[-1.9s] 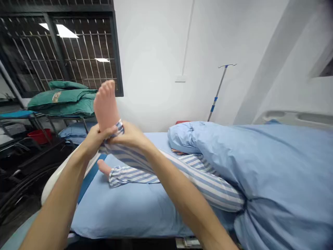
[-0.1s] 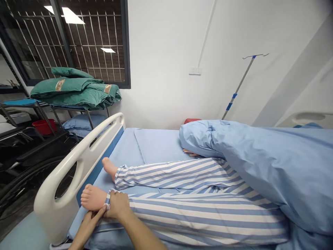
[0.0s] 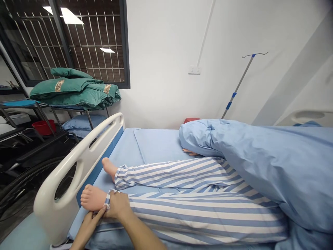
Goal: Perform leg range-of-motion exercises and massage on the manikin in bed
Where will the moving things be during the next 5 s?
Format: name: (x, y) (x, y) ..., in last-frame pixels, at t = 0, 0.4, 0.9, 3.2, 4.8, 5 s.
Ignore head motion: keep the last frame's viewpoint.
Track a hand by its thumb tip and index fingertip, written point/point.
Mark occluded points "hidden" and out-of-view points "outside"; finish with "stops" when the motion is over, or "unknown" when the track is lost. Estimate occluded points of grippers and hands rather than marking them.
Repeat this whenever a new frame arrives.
manikin's left leg in striped pajamas: (195, 217) (190, 219) (197, 220) (218, 211) stops
manikin's right leg in striped pajamas: (174, 174) (174, 174) (174, 174) (199, 153) (201, 153) (199, 159)
right hand: (105, 214)/(111, 195) (104, 214)/(108, 196) (109, 202)/(112, 188) (180, 165)/(178, 163) (188, 165)/(185, 163) (184, 177)/(182, 173)

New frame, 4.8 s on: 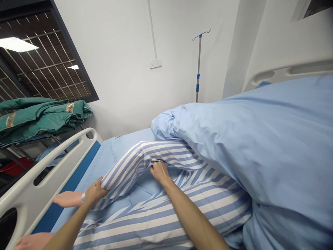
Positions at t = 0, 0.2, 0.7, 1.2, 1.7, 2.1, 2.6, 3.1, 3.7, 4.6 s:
manikin's right leg in striped pajamas: (146, 153) (142, 162) (142, 160) (151, 138) (151, 138) (145, 151) (143, 166) (148, 141) (150, 138) (141, 163)
left hand: (104, 191)/(104, 182) (89, 186)/(93, 179) (89, 183)/(92, 176) (130, 182)/(127, 175) (128, 183)/(126, 176) (98, 183)/(101, 174) (88, 185)/(94, 176) (116, 183)/(115, 174) (122, 181)/(121, 172) (92, 191)/(95, 182)
right hand: (152, 166)/(152, 164) (151, 181)/(152, 176) (151, 176)/(152, 172) (158, 157)/(157, 148) (157, 158)/(157, 150) (153, 168)/(153, 160) unknown

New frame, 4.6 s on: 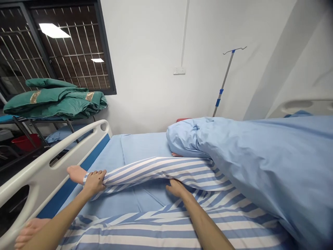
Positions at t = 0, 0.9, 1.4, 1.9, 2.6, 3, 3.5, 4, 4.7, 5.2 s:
manikin's right leg in striped pajamas: (157, 168) (157, 168) (155, 174) (154, 180) (151, 179) (151, 181) (151, 180) (151, 178) (150, 181) (152, 181)
left hand: (102, 184)/(106, 176) (104, 171)/(106, 161) (103, 177)/(106, 168) (104, 183)/(107, 175) (103, 185)/(107, 175) (103, 186)/(107, 176) (107, 195)/(109, 196) unknown
right hand: (168, 186)/(168, 178) (168, 188)/(169, 179) (169, 194)/(168, 184) unknown

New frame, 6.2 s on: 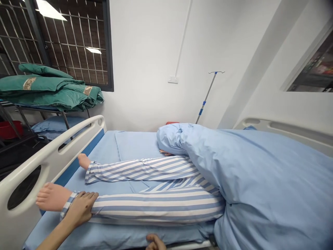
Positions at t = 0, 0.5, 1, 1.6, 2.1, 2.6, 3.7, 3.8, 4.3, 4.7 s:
manikin's left leg in striped pajamas: (150, 208) (154, 200) (170, 192) (183, 184) (185, 187) (176, 195) (162, 204) (170, 195) (180, 190) (174, 196)
left hand: (90, 207)/(99, 197) (87, 198)/(98, 188) (105, 208)/(113, 194) (131, 208)/(134, 197) (131, 210)/(133, 198) (112, 214)/(119, 201) (94, 216)/(104, 199) unknown

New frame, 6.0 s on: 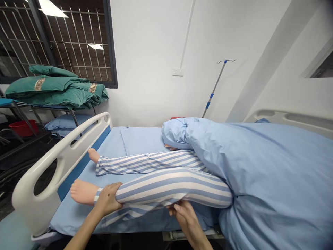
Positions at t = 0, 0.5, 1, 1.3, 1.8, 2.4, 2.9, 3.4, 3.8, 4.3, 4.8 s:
manikin's left leg in striped pajamas: (180, 185) (190, 176) (181, 186) (170, 193) (158, 197) (156, 197) (154, 193) (154, 194) (154, 197) stops
right hand: (175, 203)/(171, 198) (190, 198)/(185, 191) (178, 205)/(175, 204) (164, 210)/(163, 207) (156, 212)/(157, 208) (154, 212)/(156, 209) (153, 206)/(155, 204) (153, 207)/(153, 207) (154, 208)/(152, 209) (152, 214)/(150, 218) (131, 202)/(134, 185)

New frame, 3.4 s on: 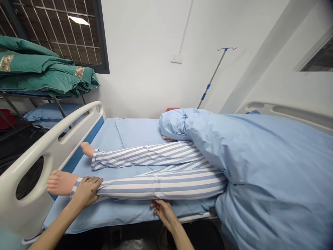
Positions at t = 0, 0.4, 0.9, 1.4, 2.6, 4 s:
left hand: (95, 192)/(103, 183) (97, 196)/(104, 186) (97, 196)/(104, 186) (98, 196)/(104, 186) (82, 204)/(78, 207) (84, 180)/(83, 174)
right hand: (156, 200)/(155, 199) (157, 201)/(155, 201) (155, 207)/(153, 210) (133, 197)/(136, 179) (134, 175)/(136, 178) (137, 164)/(136, 167)

